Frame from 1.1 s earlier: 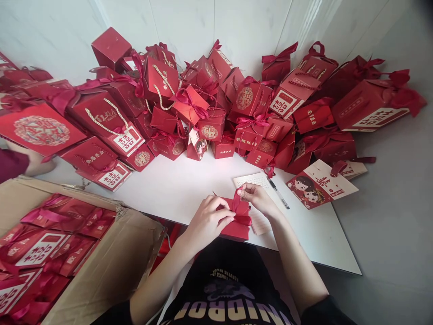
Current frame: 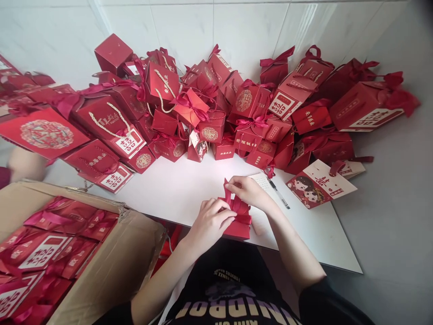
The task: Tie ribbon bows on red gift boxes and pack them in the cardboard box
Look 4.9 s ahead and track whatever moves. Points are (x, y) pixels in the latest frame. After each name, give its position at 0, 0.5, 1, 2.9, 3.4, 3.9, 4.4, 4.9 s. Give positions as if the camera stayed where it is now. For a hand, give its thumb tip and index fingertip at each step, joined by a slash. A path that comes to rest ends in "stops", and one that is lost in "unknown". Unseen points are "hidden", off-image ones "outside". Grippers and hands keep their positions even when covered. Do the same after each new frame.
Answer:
small red gift box with ribbon bow: (237, 219) (237, 219) (234, 218) (226, 205) (216, 199) (215, 199) (229, 204) (229, 209)
left hand: (232, 216)/(236, 215) (233, 216)/(237, 216) (221, 209)/(216, 212) (225, 219)/(217, 192) (201, 195)/(204, 191) (203, 194)/(205, 196) (213, 202)/(216, 200) (225, 206)/(228, 205)
right hand: (226, 184)/(229, 192) (244, 183)/(249, 188) (245, 213)/(254, 226) unknown

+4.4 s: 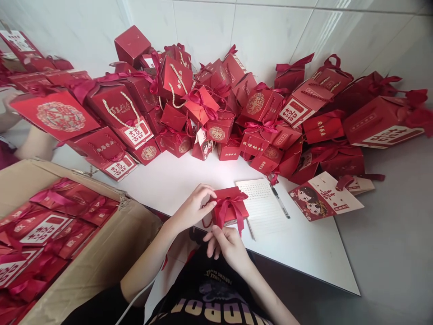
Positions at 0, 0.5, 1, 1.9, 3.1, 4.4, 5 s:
left hand: (213, 201)/(216, 200) (224, 206)/(227, 206) (219, 208)/(224, 208) (219, 208)/(223, 209) (219, 209)/(223, 209) (223, 207)/(226, 209) (220, 200)/(212, 207)
right hand: (212, 224)/(202, 244) (215, 234)/(208, 251) (212, 235)/(208, 256) (208, 239)/(208, 263) (198, 243)/(197, 265) (246, 230)/(255, 247) (238, 201)/(247, 214)

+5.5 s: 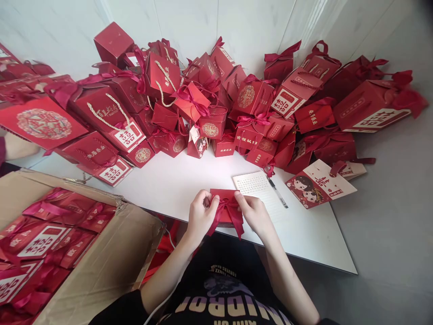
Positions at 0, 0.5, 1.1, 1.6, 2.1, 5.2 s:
right hand: (237, 194)/(243, 213) (235, 195)/(242, 213) (240, 204)/(243, 210) stops

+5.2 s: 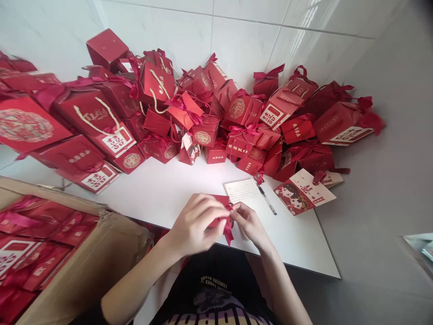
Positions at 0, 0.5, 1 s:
right hand: (229, 209)/(231, 214) (225, 202)/(228, 212) (227, 209)/(228, 204)

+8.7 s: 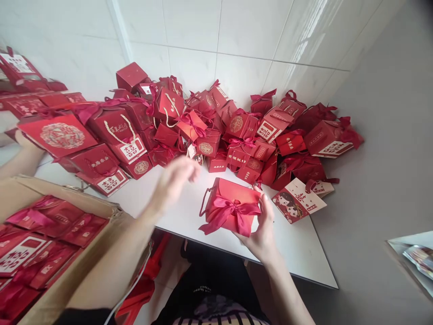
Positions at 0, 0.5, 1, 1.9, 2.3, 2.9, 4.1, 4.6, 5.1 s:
small red gift box with ribbon bow: (232, 207) (229, 206) (222, 208) (200, 215) (205, 213) (190, 219) outside outside hidden
right hand: (232, 221)/(263, 195) (226, 220)/(256, 196) (223, 225)/(244, 191) (212, 204)/(195, 211) (214, 205)/(199, 207) (193, 238)/(203, 201) unknown

